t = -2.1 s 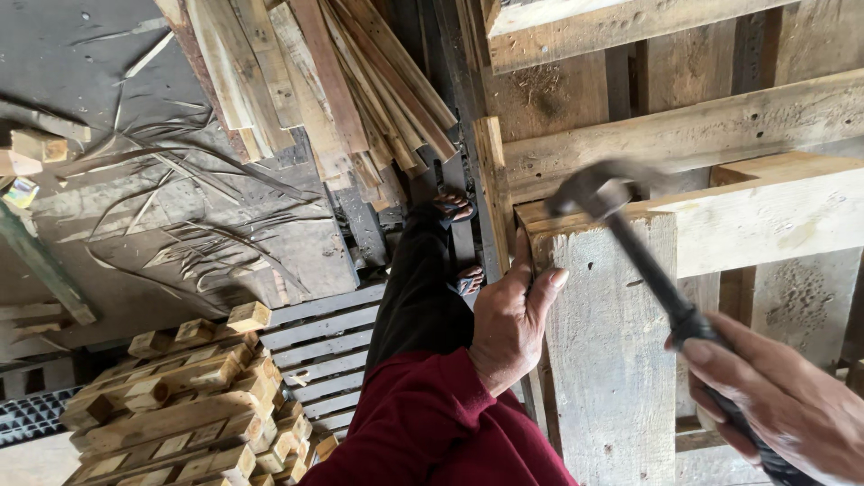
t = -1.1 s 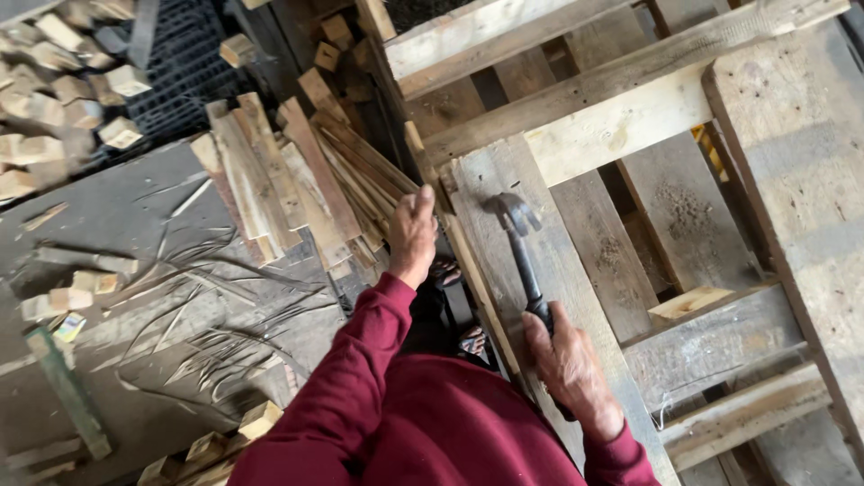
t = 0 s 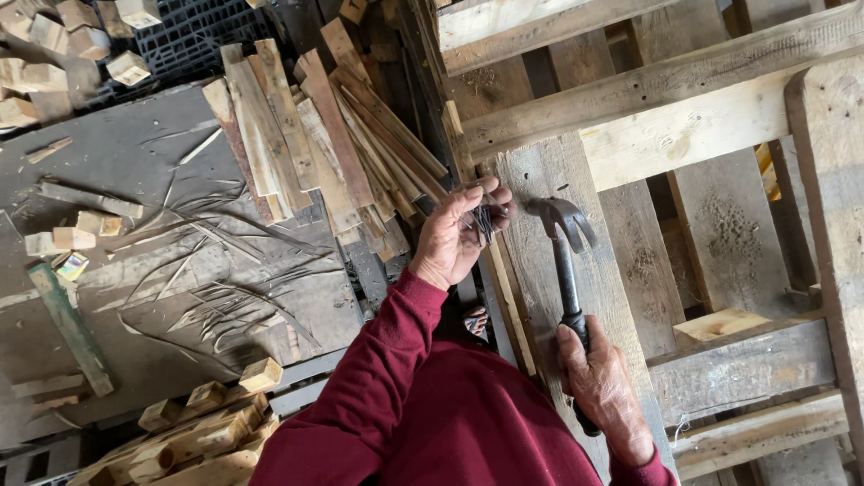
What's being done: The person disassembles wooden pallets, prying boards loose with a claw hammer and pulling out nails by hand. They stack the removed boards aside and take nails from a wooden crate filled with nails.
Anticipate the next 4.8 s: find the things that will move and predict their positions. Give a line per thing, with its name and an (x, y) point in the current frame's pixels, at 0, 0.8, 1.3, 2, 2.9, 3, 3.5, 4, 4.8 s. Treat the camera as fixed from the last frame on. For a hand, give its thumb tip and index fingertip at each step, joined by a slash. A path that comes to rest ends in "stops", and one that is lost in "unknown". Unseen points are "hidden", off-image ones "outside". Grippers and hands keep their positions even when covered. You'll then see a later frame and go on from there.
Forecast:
claw hammer with black grip: (568, 290) (570, 294) (570, 300) (622, 250) (605, 289) (606, 292) (585, 283) (611, 201) (650, 202)
bunch of dark nails: (482, 223) (464, 176) (466, 181) (471, 176) (493, 256) (494, 254) (493, 256) (501, 250) (496, 258)
left hand: (472, 194)/(489, 188) (504, 160)/(504, 155) (504, 167)/(503, 162) (512, 171)/(510, 164) (521, 235)/(491, 203) (522, 233)/(495, 201) (517, 235)/(498, 206) (521, 228)/(501, 202) (519, 235)/(520, 258)
right hand: (562, 328)/(564, 336) (564, 332)/(565, 345) (564, 337)/(564, 348) (595, 305)/(586, 297) (597, 334)/(591, 337) (600, 338)/(593, 341) (579, 323)/(576, 334) (631, 216)/(626, 249) (672, 220)/(682, 252)

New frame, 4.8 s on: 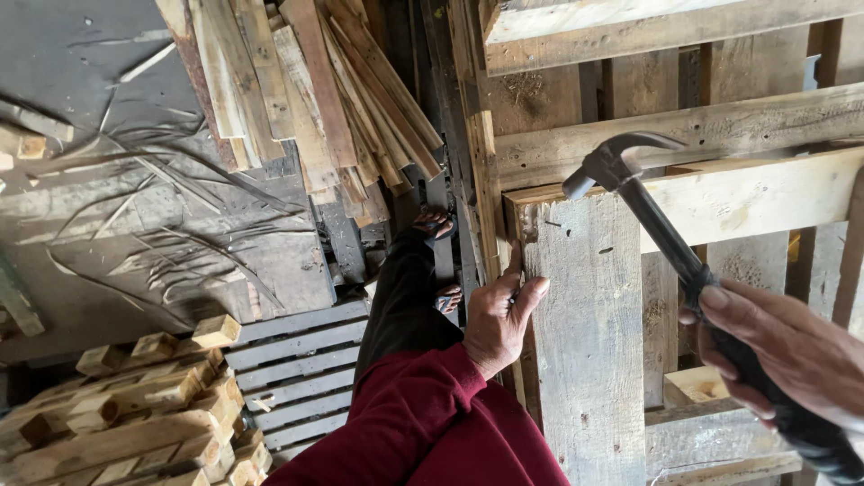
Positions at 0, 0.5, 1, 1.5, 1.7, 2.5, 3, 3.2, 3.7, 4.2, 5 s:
claw hammer with black grip: (683, 263) (682, 245) (654, 287) (638, 245) (645, 234) (782, 347) outside (616, 297) (649, 307) (637, 292) outside
bunch of dark nails: (510, 301) (510, 299) (511, 299) (509, 296) (509, 295) (503, 279) (504, 274) (504, 275) (522, 313) (517, 308) hidden
left hand: (543, 286)/(535, 302) (544, 284)/(520, 241) (545, 282)/(519, 236) (544, 278)/(526, 258) (542, 279)/(518, 235) (539, 266)/(519, 224) (539, 268)/(526, 228) (544, 261)/(536, 228) (558, 321)/(545, 298) (550, 320)/(537, 305) (624, 326)/(630, 332)
right hand: (706, 295)/(701, 321) (707, 289)/(692, 313) (661, 318)/(636, 335) (662, 279)/(655, 304) (657, 273)/(647, 297) (670, 397)/(649, 372) outside (638, 341)/(611, 342) (677, 340)/(643, 342) (639, 338)/(628, 347) outside

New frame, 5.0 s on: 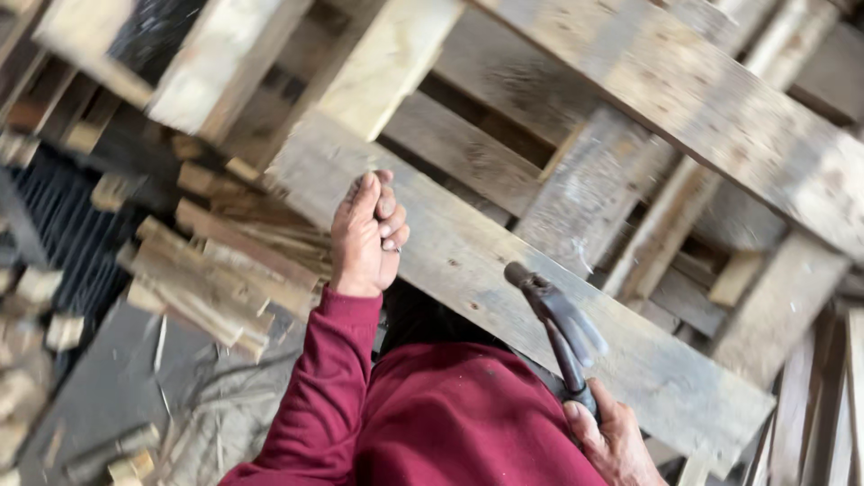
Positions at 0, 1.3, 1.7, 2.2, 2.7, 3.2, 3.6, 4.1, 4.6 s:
claw hammer with black grip: (566, 358) (712, 446) (709, 441) (505, 449) (447, 381) (484, 439) (505, 454) (514, 379) (515, 389)
wide grey plank with a jagged end: (493, 277) (519, 328) stops
left hand: (371, 178)/(388, 178) (480, 195)/(478, 187) (475, 201)/(472, 191) (509, 175)/(502, 189) (568, 207)/(544, 219) (569, 236)/(549, 217) (479, 361)/(526, 313) (492, 341)/(537, 302) (488, 337)/(530, 298)
right hand: (568, 401)/(571, 402) outside (692, 474)/outside outside/(510, 484) (441, 420)/(463, 416) (463, 478)/(459, 460) (491, 480)/(475, 476) (515, 360)/(511, 362) (507, 376)/(507, 375)

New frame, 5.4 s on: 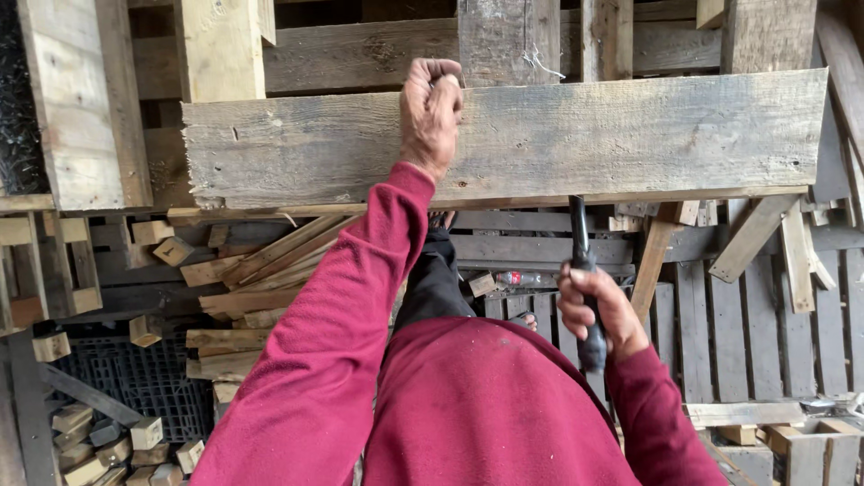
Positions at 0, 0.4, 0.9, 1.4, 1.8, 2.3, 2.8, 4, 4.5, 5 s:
claw hammer with black grip: (582, 257) (583, 274) (484, 283) (509, 300) (695, 261) (702, 293) (823, 231) (589, 196) (572, 213) (589, 237)
bunch of dark nails: hidden hidden hidden hidden hidden hidden hidden hidden (420, 103) (469, 184)
left hand: (461, 61)/(461, 61) (438, 21)/(444, 28) (442, 40)/(450, 53) (438, 35)/(445, 62) (439, 49)/(433, 59) (438, 52)/(435, 63) (438, 30)/(438, 21) outside (403, 60)/(415, 68) (462, 142)/(467, 159)
right hand: (576, 266)/(569, 270) (587, 298)/(583, 317) (521, 319)/(526, 289) (545, 337)/(551, 313) (699, 299)/(724, 280) (711, 333)/(719, 321) (804, 286)/(797, 281) (569, 242)/(574, 229) (568, 253)/(557, 240) (569, 282)/(580, 257)

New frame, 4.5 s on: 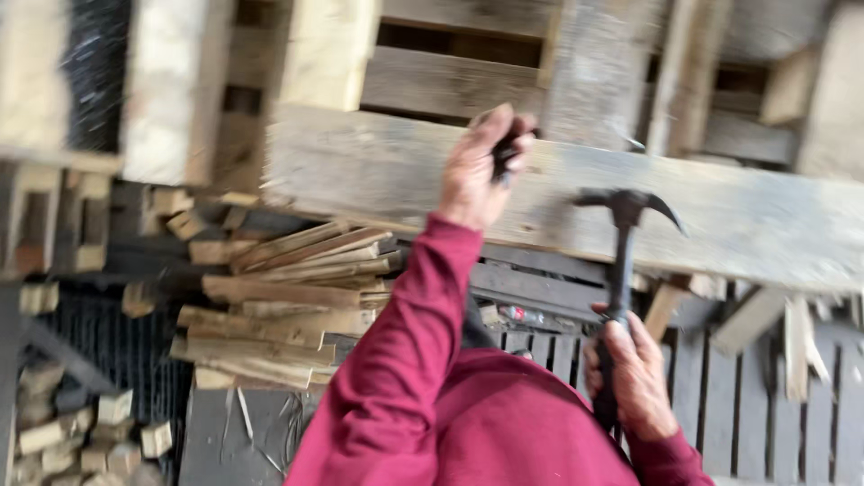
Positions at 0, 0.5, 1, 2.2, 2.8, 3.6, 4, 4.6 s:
claw hammer with black grip: (620, 286) (632, 312) (617, 310) (626, 323) (659, 335) outside (620, 326) (668, 217)
bunch of dark nails: (502, 157) (536, 244) (530, 208) (508, 170) (481, 168) (484, 170) (499, 184) hidden
left hand: (497, 114)/(505, 123) (539, 203)/(538, 219) (547, 209)/(546, 203) (530, 160)/(537, 153) (494, 155)/(499, 152) (497, 154)/(501, 152) (512, 171)/(520, 181) outside/(520, 11)
right hand: (610, 325)/(598, 308) (606, 354)/(618, 330) (593, 346)/(592, 335) (624, 371)/(620, 385) (680, 367)/(660, 377) (789, 413)/(749, 370) (615, 366)/(620, 358) (695, 253)/(725, 202)

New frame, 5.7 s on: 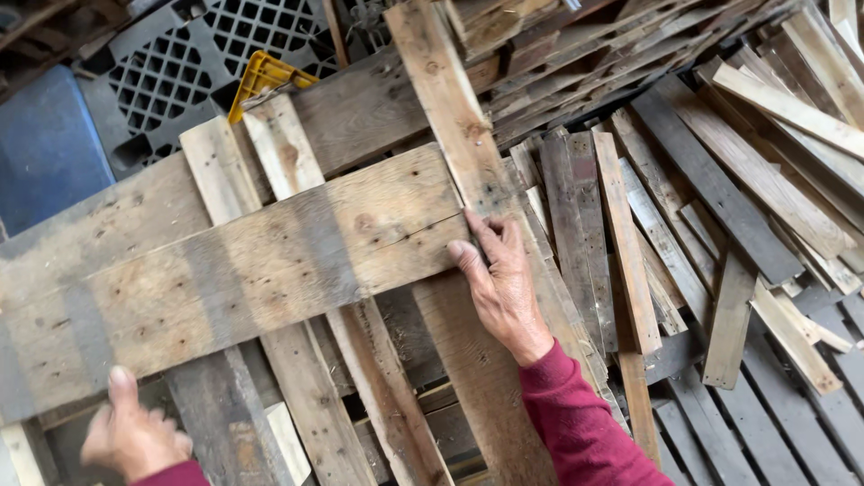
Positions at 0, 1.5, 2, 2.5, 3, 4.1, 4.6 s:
tan plank with grey stripes and rounded corners: (175, 300) (255, 277) (282, 260) (223, 261) (183, 285) (270, 271) (259, 275)
left hand: (122, 371)/(125, 386) (405, 183)/(385, 179) (401, 186)/(385, 183) (319, 186)/(319, 182) (108, 348)/(143, 370) (432, 152)/(422, 150) (427, 153)/(422, 148)
right hand: (453, 253)/(472, 209) (450, 273)/(463, 225) (448, 278)/(460, 233) (463, 234)/(468, 212) (489, 210)/(507, 185) (450, 264)/(471, 210) (455, 268)/(470, 209)

